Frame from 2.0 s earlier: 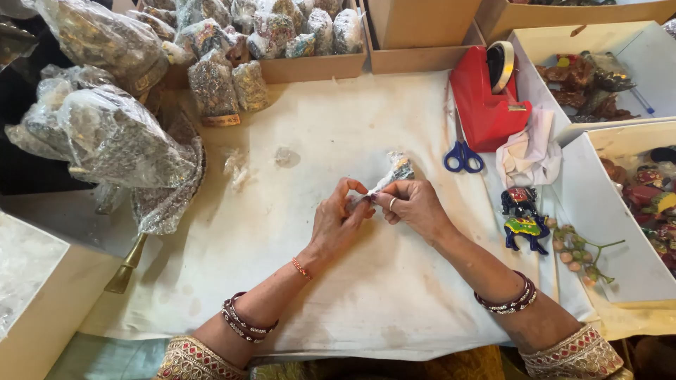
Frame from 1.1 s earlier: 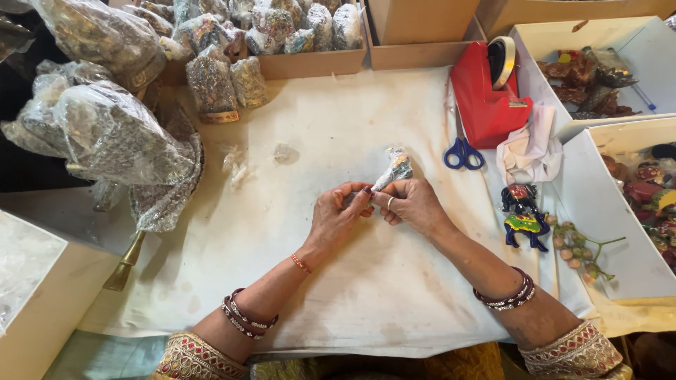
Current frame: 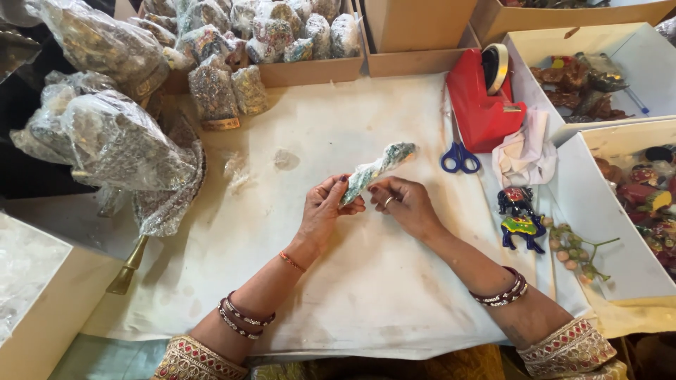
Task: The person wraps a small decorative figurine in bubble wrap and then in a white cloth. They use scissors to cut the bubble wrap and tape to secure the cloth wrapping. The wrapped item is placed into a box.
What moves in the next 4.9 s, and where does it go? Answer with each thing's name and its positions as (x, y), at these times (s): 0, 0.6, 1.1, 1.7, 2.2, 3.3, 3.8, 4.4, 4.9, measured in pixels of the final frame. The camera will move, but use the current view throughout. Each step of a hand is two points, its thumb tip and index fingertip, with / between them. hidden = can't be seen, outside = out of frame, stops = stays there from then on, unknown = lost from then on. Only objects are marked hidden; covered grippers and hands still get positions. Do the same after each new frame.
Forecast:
long bubble-wrapped figurine: (374, 170) (375, 158) (375, 170) (376, 169) (383, 157) (386, 156) (381, 157) (371, 157) (360, 163)
left hand: (343, 179)/(357, 179) (335, 177)/(350, 177) (348, 185)/(349, 177) (327, 171)/(337, 184) (322, 167)/(326, 155) (365, 211)/(374, 207) (357, 204)/(363, 198) (360, 197)/(352, 170) (351, 189)/(346, 175)
right hand: (375, 192)/(371, 192) (408, 161)/(419, 135) (423, 153)/(423, 153) (410, 165)/(419, 132) (407, 162)/(416, 158) (408, 164)/(418, 149) (404, 164)/(406, 156) (389, 177)/(375, 177) (375, 193)/(367, 186)

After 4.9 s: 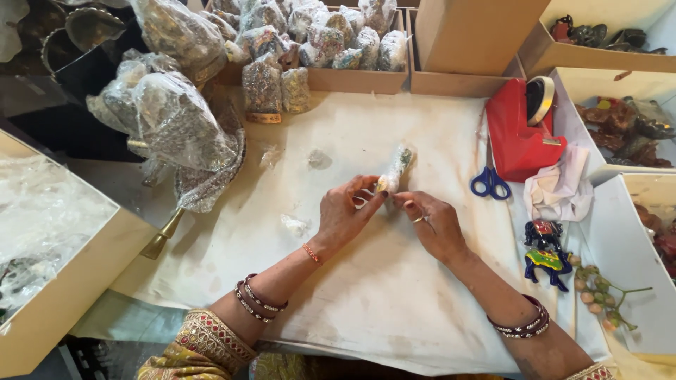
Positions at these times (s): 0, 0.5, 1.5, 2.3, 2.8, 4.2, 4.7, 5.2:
long bubble-wrapped figurine: (395, 171) (335, 118) (296, 37) (292, 47) stops
small clear plastic scrap: (295, 225) (295, 225) hidden (313, 158) hidden hidden hidden hidden
left hand: (383, 194)/(379, 181) (307, 133)/(307, 128) (289, 50)/(285, 45) (375, 182)/(372, 150) (383, 307)/(391, 258) (8, 274)/outside (169, 336)/(128, 333) (250, 282)/(233, 261)

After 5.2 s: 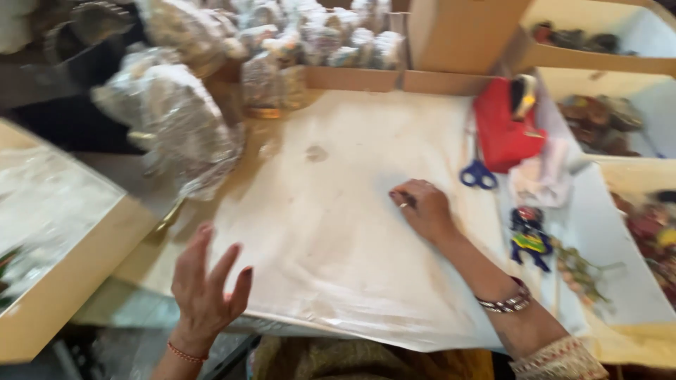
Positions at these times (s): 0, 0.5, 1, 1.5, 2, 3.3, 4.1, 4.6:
red and orange peacock figurine: hidden hidden hidden hidden hidden (671, 234) outside outside
left hand: (250, 265)/(233, 243) (379, 198)/(385, 175) (373, 205)/(380, 181) stops
right hand: (394, 195)/(396, 194) (397, 196)/(399, 194) (410, 189)/(412, 186) (538, 169)/(541, 160) outside outside outside outside

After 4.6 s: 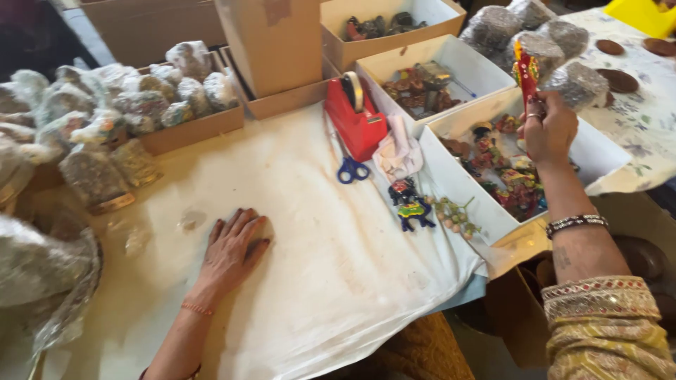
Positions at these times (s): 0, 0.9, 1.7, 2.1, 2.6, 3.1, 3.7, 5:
red and orange peacock figurine: (527, 80) (273, 211) (213, 189) (224, 188) (233, 194) stops
blue-handled scissors: (351, 165) (351, 165) (351, 165) (351, 165) (351, 165) (351, 165) (351, 165) (333, 156)
left hand: (265, 245)/(260, 219) (256, 229)/(244, 209) (206, 209)/(203, 205) (228, 212)/(217, 200) (249, 222)/(234, 207) (244, 223)/(223, 193) (222, 214)/(222, 197) (226, 215)/(231, 202)
right hand: (529, 102)/(527, 102) (291, 218)/(285, 203) (302, 180)/(308, 178) (316, 172)/(322, 170) (326, 179)/(326, 172) (335, 178)/(327, 169) (331, 178)/(325, 169) (324, 181)/(323, 175)

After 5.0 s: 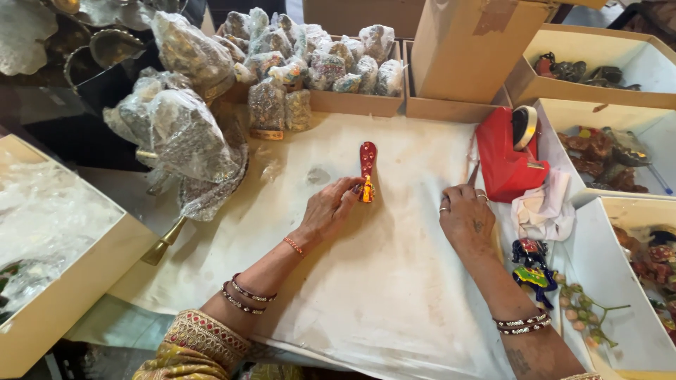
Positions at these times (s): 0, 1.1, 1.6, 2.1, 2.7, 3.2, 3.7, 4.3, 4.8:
blue-handled scissors: (471, 182) (446, 194) (438, 199) (435, 198) (430, 198) (432, 197) stops
left hand: (354, 189)/(361, 180) (354, 190)/(360, 180) (346, 203)/(342, 184) (324, 298)/(320, 252) (186, 337)/(163, 333) (249, 315)/(243, 310) (206, 312)/(177, 322) (233, 313)/(214, 308) (196, 314)/(185, 321)
right hand: (446, 201)/(447, 195) (428, 215)/(418, 205) (433, 210)/(422, 198) (432, 203)/(423, 192) (431, 197)/(425, 190) (435, 197)/(430, 191) (434, 194)/(431, 189) (436, 197)/(433, 194) (437, 202)/(434, 199)

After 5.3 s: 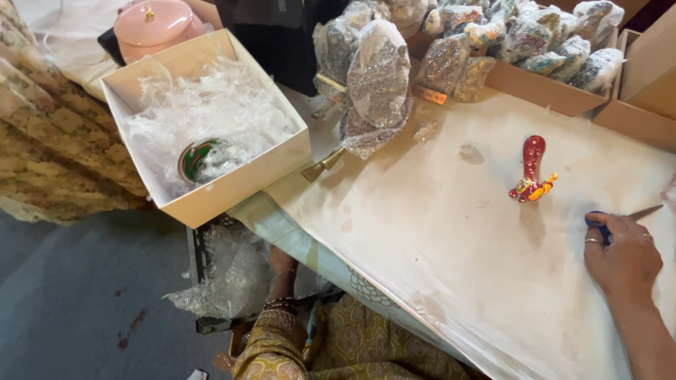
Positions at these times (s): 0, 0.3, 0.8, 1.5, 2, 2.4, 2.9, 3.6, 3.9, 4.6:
crumpled sheet of bubble wrap: (232, 274) (240, 277) (256, 264) (270, 273) (269, 278) (272, 278) (296, 279) (313, 281) (323, 279) (356, 297)
left hand: (291, 238)/(283, 232) (254, 243)/(232, 235) (287, 250)/(281, 241) (259, 227)/(255, 219) (267, 235)/(267, 230) (297, 256)/(287, 242) (324, 280)/(323, 266) (320, 296)/(300, 256) (293, 278)/(303, 258) (266, 256)/(243, 245)
right hand: (595, 234)/(593, 228) (594, 225)/(591, 221) (596, 223)/(594, 221) (592, 225)/(590, 222) (615, 230)/(609, 223) (437, 309)/(432, 301) (338, 313)/(334, 297) (361, 289)/(359, 275) (365, 286)/(364, 283) (385, 280)/(378, 282)

